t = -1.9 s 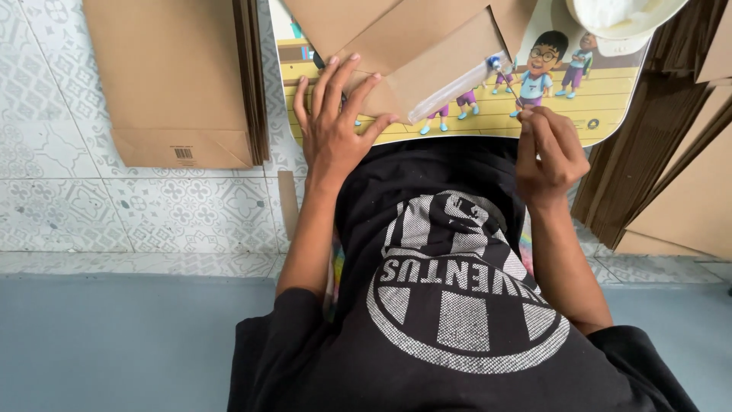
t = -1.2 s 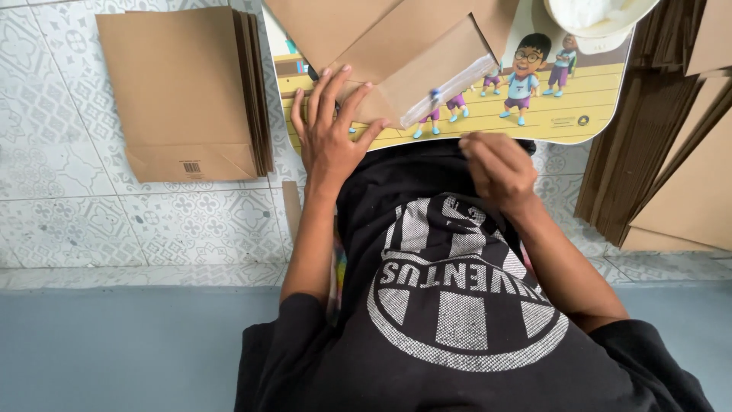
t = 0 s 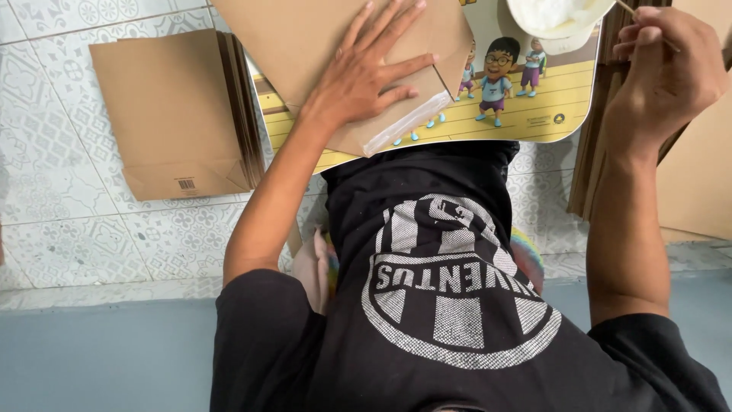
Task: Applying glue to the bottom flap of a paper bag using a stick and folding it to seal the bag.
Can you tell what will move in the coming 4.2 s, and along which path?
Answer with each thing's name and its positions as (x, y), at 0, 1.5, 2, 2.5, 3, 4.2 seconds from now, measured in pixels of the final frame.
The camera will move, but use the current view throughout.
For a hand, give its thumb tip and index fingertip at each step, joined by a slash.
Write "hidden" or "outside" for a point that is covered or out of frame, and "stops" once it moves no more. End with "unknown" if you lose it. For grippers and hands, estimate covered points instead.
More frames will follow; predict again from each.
glue stick with blue tip: (631, 11) (485, 78) (488, 97) (490, 101) (485, 109) (487, 86)
left hand: (424, 91)/(437, 57) (420, 101)/(435, 73) (420, 100)/(434, 73) (419, 101)/(433, 51) stops
right hand: (650, 20)/(645, 14) (518, 77)/(508, 79) (517, 102)/(506, 101) (520, 106)/(511, 105) (512, 115)/(505, 116) (516, 86)/(510, 89)

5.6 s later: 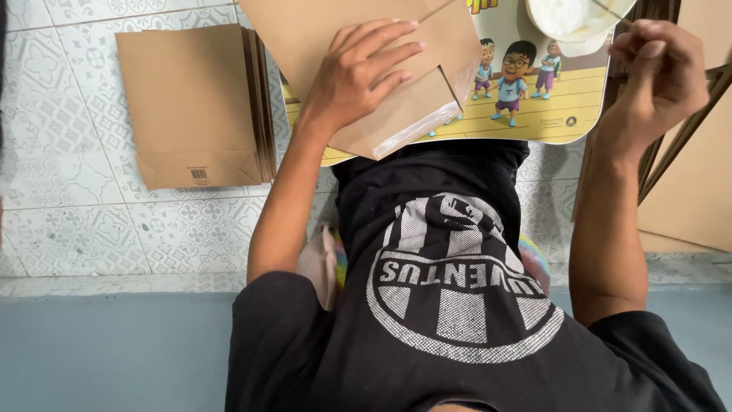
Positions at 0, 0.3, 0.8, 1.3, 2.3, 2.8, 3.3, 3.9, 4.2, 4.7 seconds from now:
glue stick with blue tip: (620, 17) (621, 12) (620, 11) (643, 13) (637, 21) (523, 88) (468, 103) (453, 128) (463, 105) (457, 103)
brown paper bag: (349, 46) (349, 46) (348, 47) (310, 59) (304, 78) stops
left hand: (407, 72)/(422, 50) (354, 108)/(359, 87) (337, 108)/(338, 93) (359, 109)/(346, 96) (400, 132)/(386, 102) stops
right hand: (653, 35)/(646, 27) (640, 22)/(633, 16) (640, 21)/(632, 13) (677, 21)/(663, 17) (656, 33)/(650, 24) (543, 101)/(534, 99) (479, 119)/(475, 112) (475, 136)/(461, 138) (485, 113)/(475, 113) (481, 106)/(469, 110)

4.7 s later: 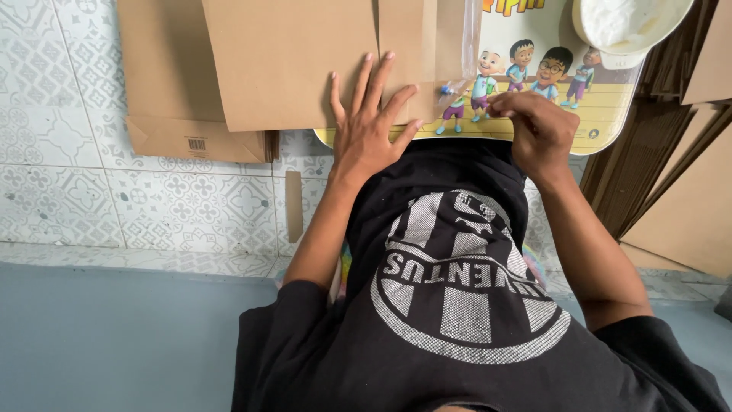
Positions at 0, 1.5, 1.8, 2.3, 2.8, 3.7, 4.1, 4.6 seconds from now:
glue stick with blue tip: (486, 102) (499, 105) (486, 110) outside outside (689, 28) stops
brown paper bag: (340, 57) (340, 57) (340, 57) (340, 57) (341, 44) (429, 37) (425, 42) (436, 48)
left hand: (422, 120)/(414, 90) (422, 122)/(415, 90) (421, 122)/(415, 90) (422, 124)/(415, 95) (404, 58)/(382, 2) (402, 83)/(429, 35) (360, 160)/(388, 72) (369, 140)/(385, 60)
right hand: (510, 108)/(500, 110) (521, 118)/(513, 117) (509, 121)/(502, 117) outside (709, 18)/(701, 2) (546, 123)/(565, 71) (479, 147)/(472, 65) (484, 146)/(486, 62)

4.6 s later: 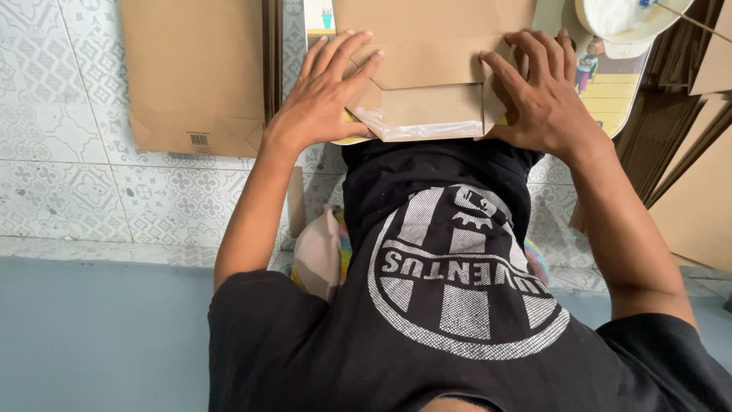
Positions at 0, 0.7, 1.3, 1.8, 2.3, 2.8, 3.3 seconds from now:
left hand: (367, 134)/(382, 52) (376, 74)/(376, 49) (371, 82)/(375, 61) (376, 70)/(378, 55) (378, 75)/(380, 51) (512, 40)/outside (426, 67)/outside
right hand: (482, 140)/(485, 55) (487, 72)/(497, 29) (369, 26)/outside (428, 16)/outside (488, 20)/outside (510, 20)/outside (514, 16)/outside

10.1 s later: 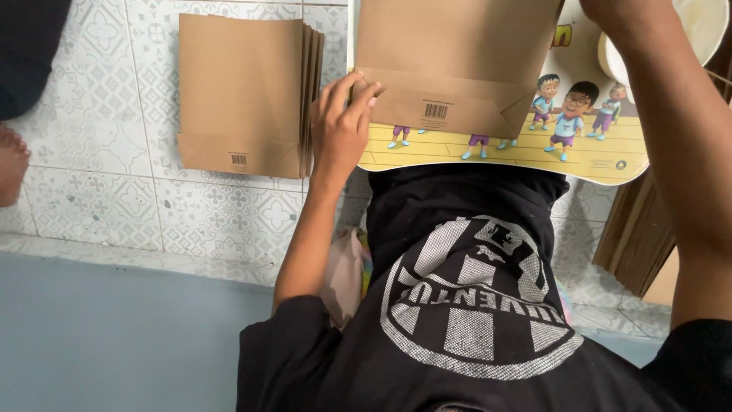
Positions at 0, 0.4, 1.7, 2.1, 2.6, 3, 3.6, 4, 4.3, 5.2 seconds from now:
glue stick with blue tip: (718, 77) (718, 77) (718, 77) (698, 61) (726, 61) (714, 58) (698, 61) (717, 80) (615, 98) (576, 109)
brown paper bag: (452, 51) (462, 63) (458, 75) stops
left hand: (372, 102)/(377, 85) (383, 115)/(386, 105) (423, 135)/(424, 94) (426, 132)/(424, 92) (426, 130)/(421, 93) (423, 129)/(420, 93) (424, 128)/(418, 92) (411, 111)/(404, 88) (404, 105)/(399, 82) (392, 97)/(386, 77)
right hand: (540, 1)/outside (520, 95)/(516, 80) (503, 148)/(507, 94) (693, 95)/(723, 80) (711, 54)/(702, 63) (714, 62)/(718, 59) (703, 70)/(707, 68) (722, 100)/(724, 96) (626, 113)/(633, 110) (594, 123)/(601, 122)

